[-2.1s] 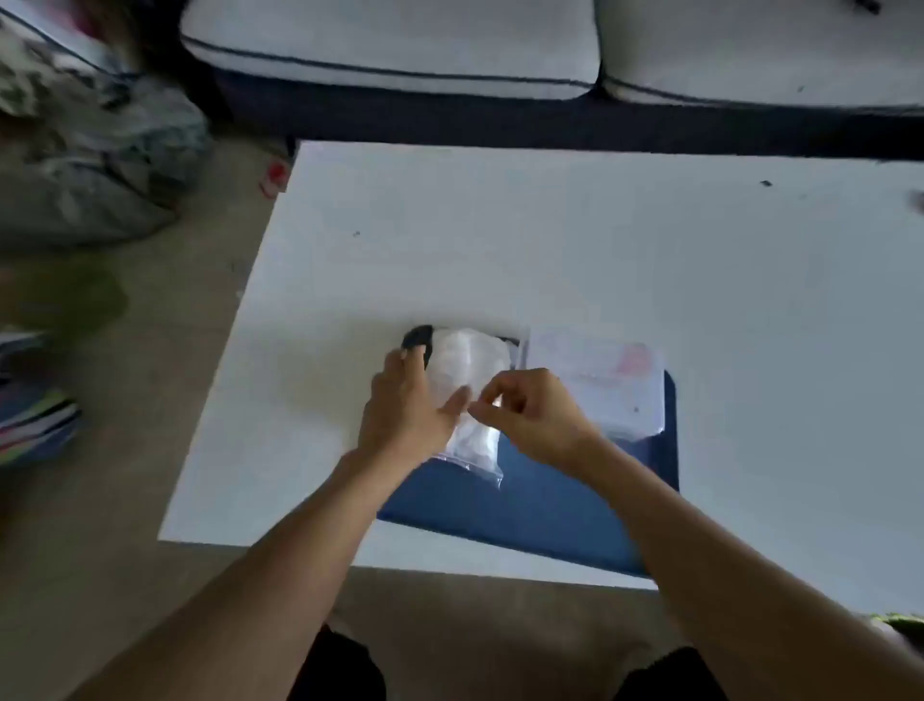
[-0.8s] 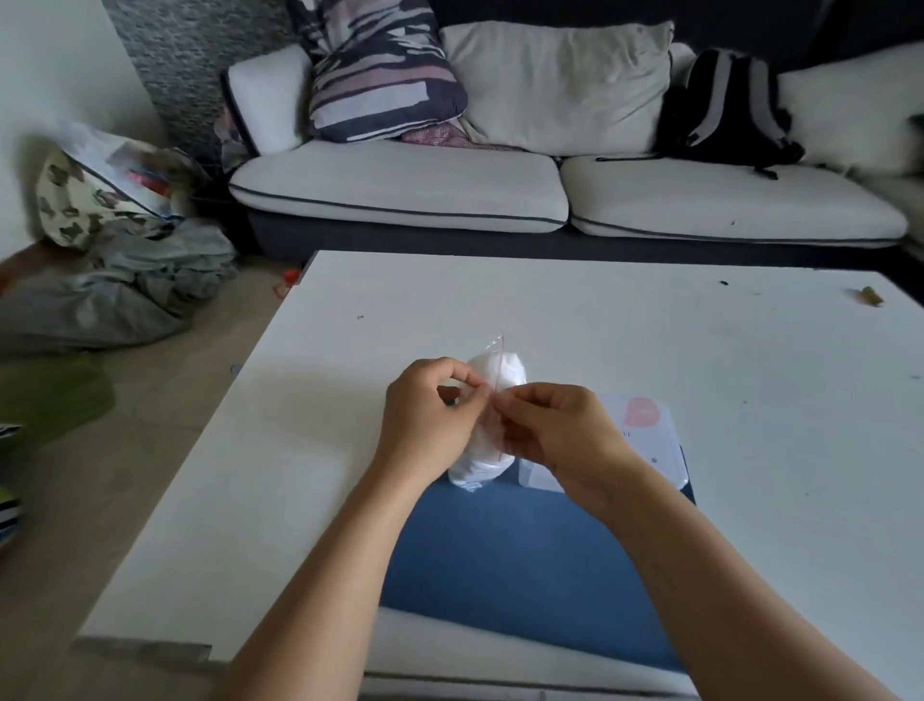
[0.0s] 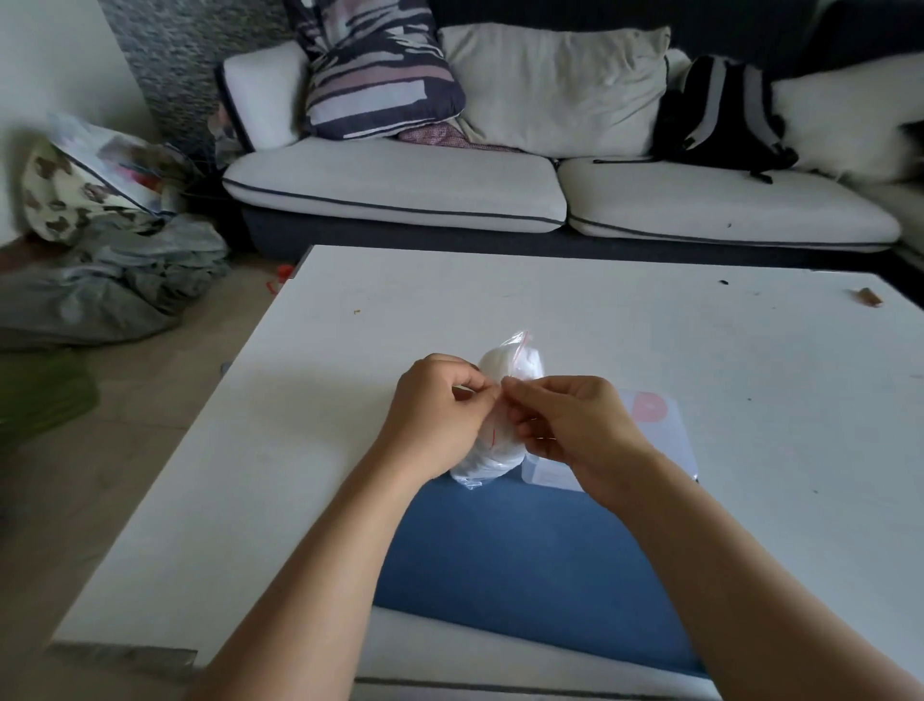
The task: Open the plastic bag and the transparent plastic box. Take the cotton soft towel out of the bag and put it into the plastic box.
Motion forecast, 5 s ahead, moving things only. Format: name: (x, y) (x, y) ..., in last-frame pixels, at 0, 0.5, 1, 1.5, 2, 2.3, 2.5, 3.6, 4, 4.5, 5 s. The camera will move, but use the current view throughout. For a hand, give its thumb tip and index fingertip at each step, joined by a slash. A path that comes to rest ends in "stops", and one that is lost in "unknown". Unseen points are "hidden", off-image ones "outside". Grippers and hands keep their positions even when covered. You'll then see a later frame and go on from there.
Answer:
clear zip bag of cotton towels: (497, 413) (496, 415) (489, 409) (491, 422) (494, 416) (475, 416) (454, 440) (451, 441) (469, 431) (472, 421) (467, 415)
transparent plastic box with hinged lid: (632, 438) (632, 438) (632, 438) (632, 438) (632, 438) (632, 438) (605, 442) (599, 461) (629, 489) stops
left hand: (491, 386)/(493, 398) (480, 389)/(476, 420) (431, 350)/(430, 361) (508, 366)/(473, 358) (482, 401)/(494, 371) (447, 411)/(495, 399) (426, 491)/(462, 441) (402, 497)/(432, 418) (456, 430)/(451, 414) (448, 422)/(444, 418) (441, 394)/(431, 402)
right hand: (505, 381)/(505, 405) (500, 392)/(502, 410) (552, 389)/(547, 400) (554, 408)/(531, 378) (563, 366)/(562, 374) (602, 496)/(590, 418) (626, 463)/(606, 446) (556, 507)/(542, 489) (484, 484)/(475, 475) (508, 454)/(498, 417) (496, 452)/(490, 414)

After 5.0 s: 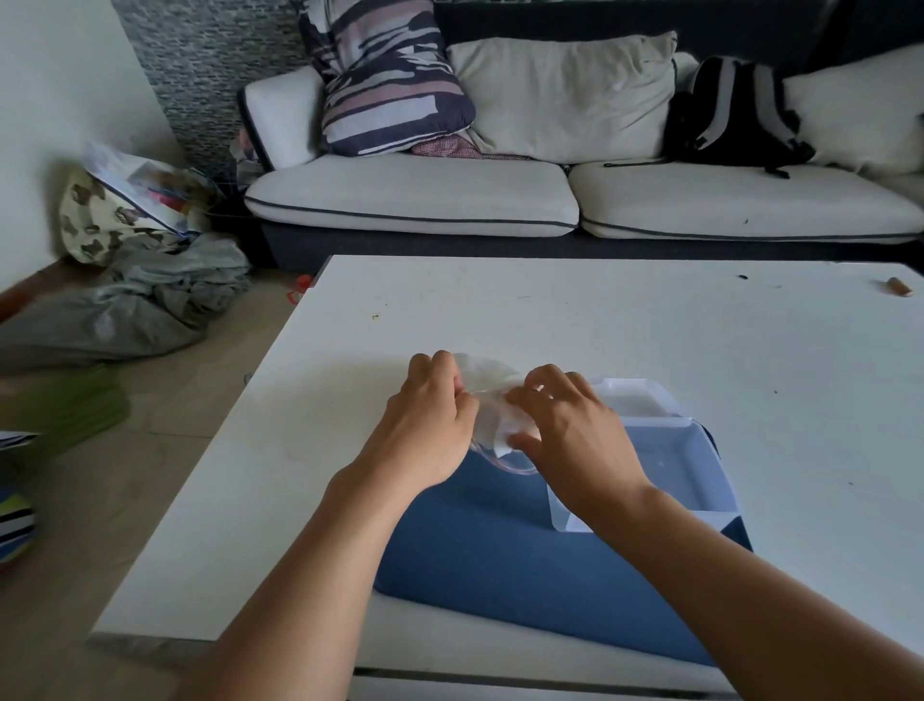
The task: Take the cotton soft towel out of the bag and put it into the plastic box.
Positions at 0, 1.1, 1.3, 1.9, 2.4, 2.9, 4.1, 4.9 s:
clear zip bag of cotton towels: (488, 408) (462, 429) (462, 429) (462, 429) (462, 429) (462, 429) (462, 429) (462, 394)
stack of white cotton towels: hidden (532, 397) (535, 391) (535, 382) (545, 368) (677, 440) (693, 453) (693, 453)
left hand: (462, 386)/(452, 394) (510, 318)/(544, 356) (498, 337)/(533, 354) (531, 336)/(518, 380) (529, 340)/(537, 355) (615, 447)/(595, 425) (449, 543)/(427, 491) (431, 403)/(440, 431)
right hand: (518, 445)/(511, 407) (509, 391)/(487, 378) (523, 353)/(512, 370) (550, 346)/(518, 376) (556, 346)/(542, 378) (660, 423)/(709, 429) (499, 514)/(501, 526) (471, 432)/(466, 400)

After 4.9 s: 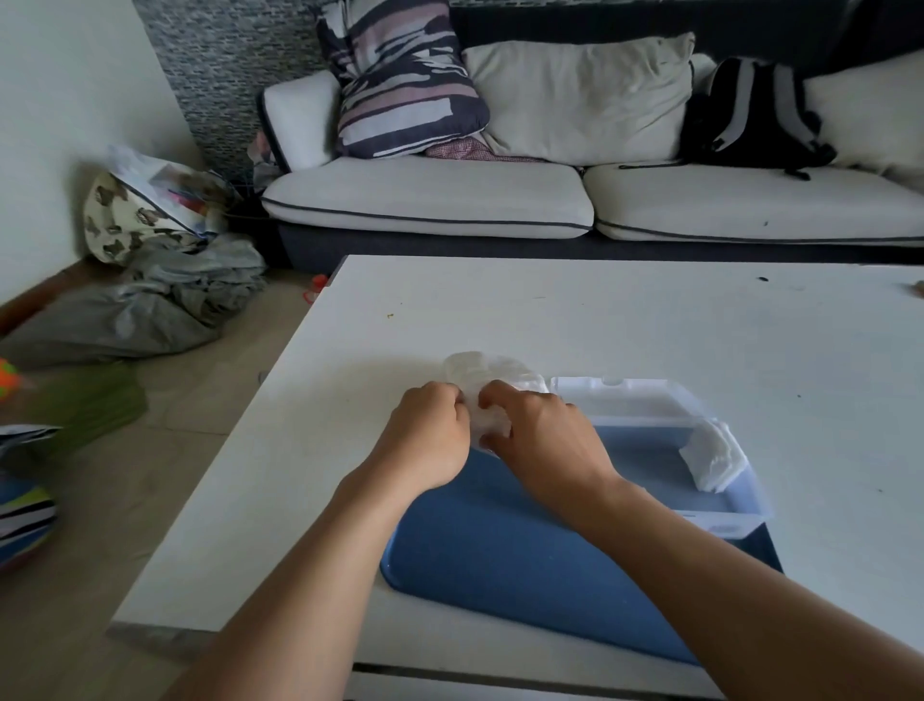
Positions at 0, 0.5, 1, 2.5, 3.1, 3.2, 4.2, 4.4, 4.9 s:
clear zip bag of cotton towels: (482, 390) (480, 395) (492, 435) (499, 425) stops
transparent plastic box with hinged lid: (647, 455) (647, 455) (647, 455) (647, 455) (647, 455) (647, 455) (647, 455) (647, 455) (682, 471)
stack of white cotton towels: (492, 421) (497, 420) (565, 399) (568, 371) (573, 385) (564, 383) (694, 406) (700, 439) (709, 463)
left hand: (448, 400)/(457, 428) (441, 413)/(452, 432) (451, 437)/(438, 457) (554, 345)/(573, 361) (532, 334)/(553, 350) (509, 335)/(535, 348) (623, 408)/(597, 395) (628, 479)/(610, 444) (629, 520)/(608, 506)
right hand: (488, 430)/(483, 398) (492, 445)/(501, 423) (558, 401)/(534, 393) (510, 402)/(532, 322) (519, 403)/(506, 377) (515, 402)/(506, 370) (659, 384)/(683, 401) (661, 420)/(707, 424) (685, 443)/(719, 418)

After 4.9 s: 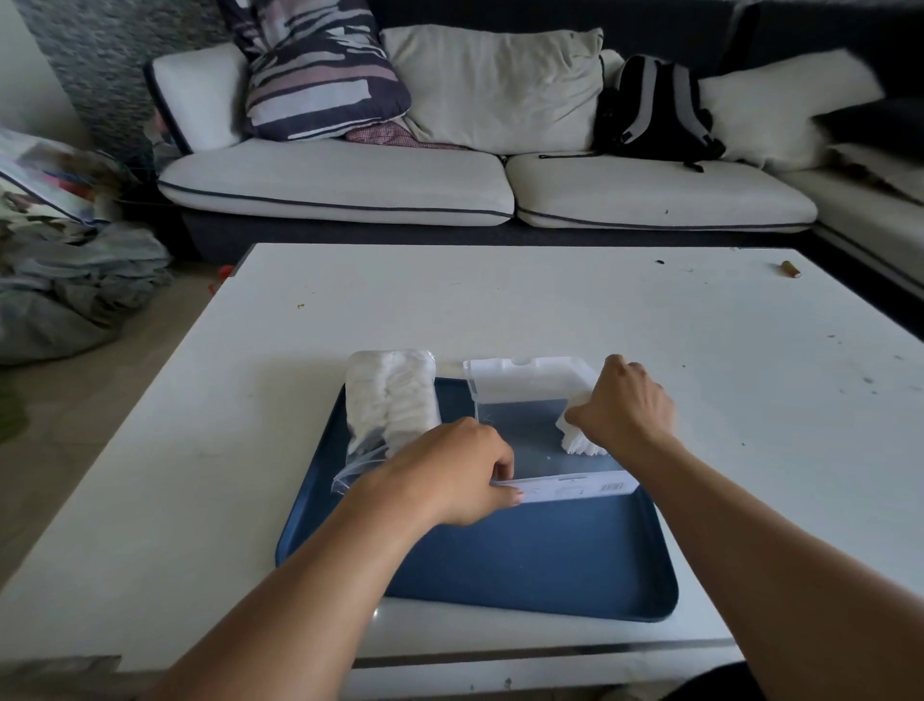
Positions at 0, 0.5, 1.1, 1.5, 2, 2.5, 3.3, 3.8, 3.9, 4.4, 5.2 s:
clear zip bag of cotton towels: (390, 413) (390, 413) (386, 423) (390, 403) (381, 401) (387, 405) (395, 456) stops
stack of white cotton towels: hidden hidden hidden hidden (416, 418) (421, 419) (426, 399) (419, 362) (416, 358) (419, 367) (424, 361)
left hand: (521, 491)/(505, 479) (528, 492)/(516, 474) (366, 486)/(352, 429) (372, 374)/(367, 377) (364, 369)/(360, 374) (360, 398)/(369, 399) (449, 336)/(478, 371) (381, 286)/(458, 331) (383, 283)/(459, 328) (402, 296)/(468, 337) (419, 328)/(472, 333)
right hand: (579, 415)/(608, 389) (557, 382)/(559, 394) (426, 472)/(409, 479) (433, 431)/(410, 391) (415, 426)/(398, 376) (423, 442)/(432, 408) (445, 397)/(400, 352) (396, 420)/(408, 317) (406, 409)/(412, 315) (418, 355)/(419, 330) (436, 344)/(435, 330)

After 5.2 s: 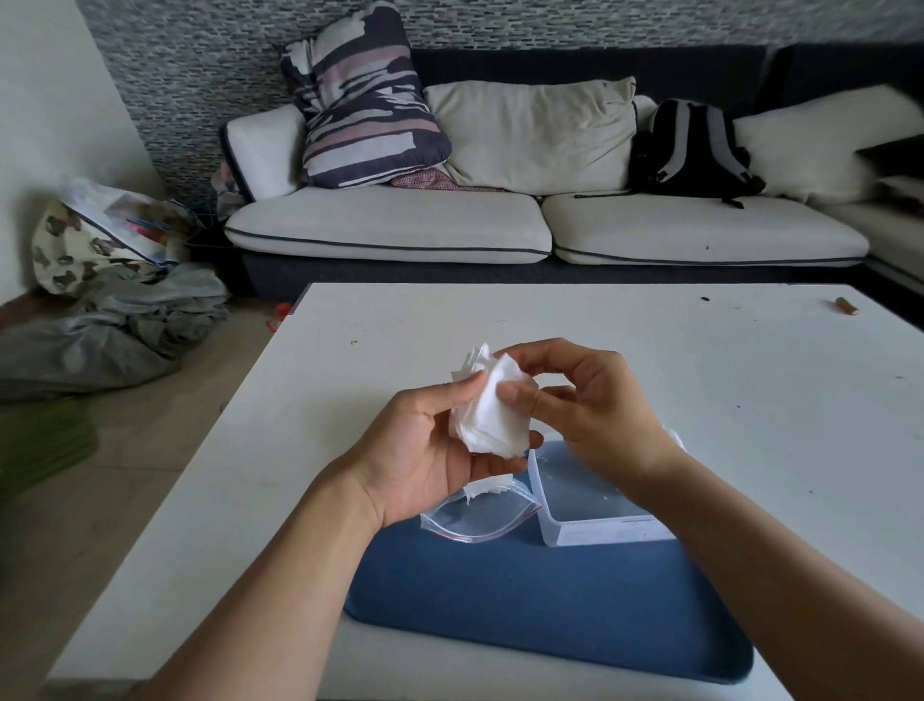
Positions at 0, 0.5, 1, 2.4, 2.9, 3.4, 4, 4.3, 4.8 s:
stack of white cotton towels: (492, 403) (494, 402) (509, 420) (507, 413) (526, 421) (632, 446) (613, 469) (614, 471) hidden
left hand: (491, 372)/(537, 376) (483, 360)/(528, 379) (490, 365)/(547, 393) (440, 320)/(504, 370) (445, 317)/(511, 337) (584, 478)/(572, 442) (584, 524)/(577, 500) (583, 531)/(571, 518) (589, 539)/(582, 518)
right hand: (504, 387)/(501, 373) (522, 391)/(529, 382) (509, 414)/(517, 373) (503, 411)/(493, 386) (474, 431)/(496, 412) (601, 432)/(609, 433) (606, 453)/(624, 424) (573, 426)/(621, 406) (587, 480)/(587, 495)

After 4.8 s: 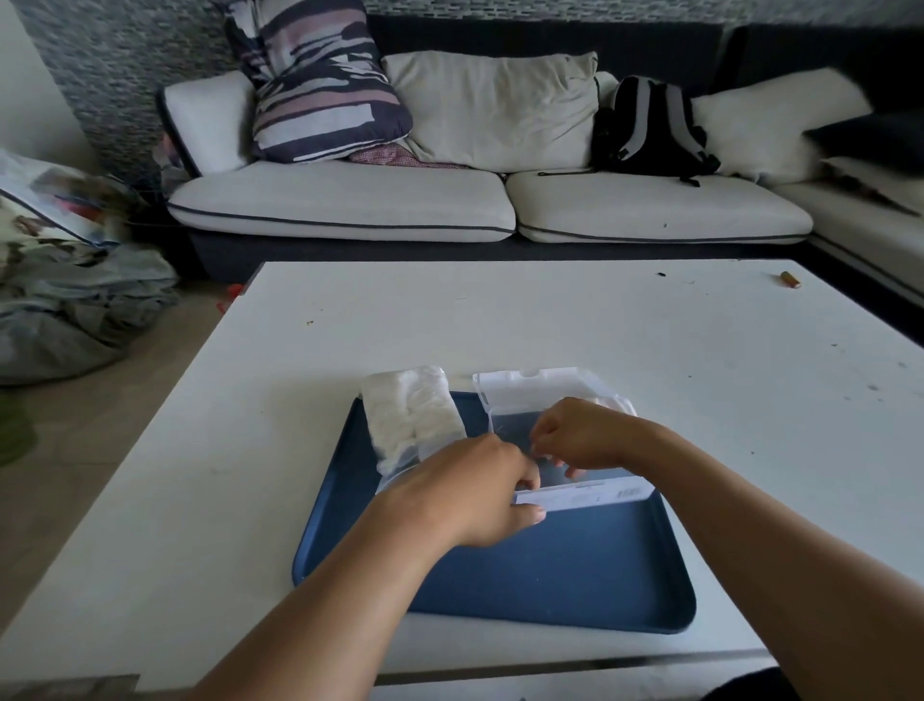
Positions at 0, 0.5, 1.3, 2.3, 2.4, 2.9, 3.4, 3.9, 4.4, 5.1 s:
clear zip bag of cotton towels: (413, 428) (423, 437) (393, 407) (403, 433) (404, 439) (430, 473) stops
stack of white cotton towels: hidden hidden (429, 413) (428, 429) (446, 406) (441, 382) (454, 388) (453, 379) (455, 392) (455, 372)
left hand: (543, 506)/(537, 487) (406, 500)/(383, 432) (368, 389)/(352, 406) (383, 445)/(374, 428) (390, 457)/(371, 433) (393, 315)/(441, 332) (454, 327)/(479, 345) (423, 316)/(477, 352) (439, 329)/(479, 340) (420, 325)/(483, 341)
right hand: (543, 451)/(543, 466) (489, 435)/(477, 444) (445, 422)/(417, 377) (435, 452)/(431, 427) (456, 420)/(455, 385) (443, 405)/(424, 347) (428, 418)/(427, 312) (426, 382)/(437, 328) (437, 418)/(431, 319) (449, 393)/(455, 319)

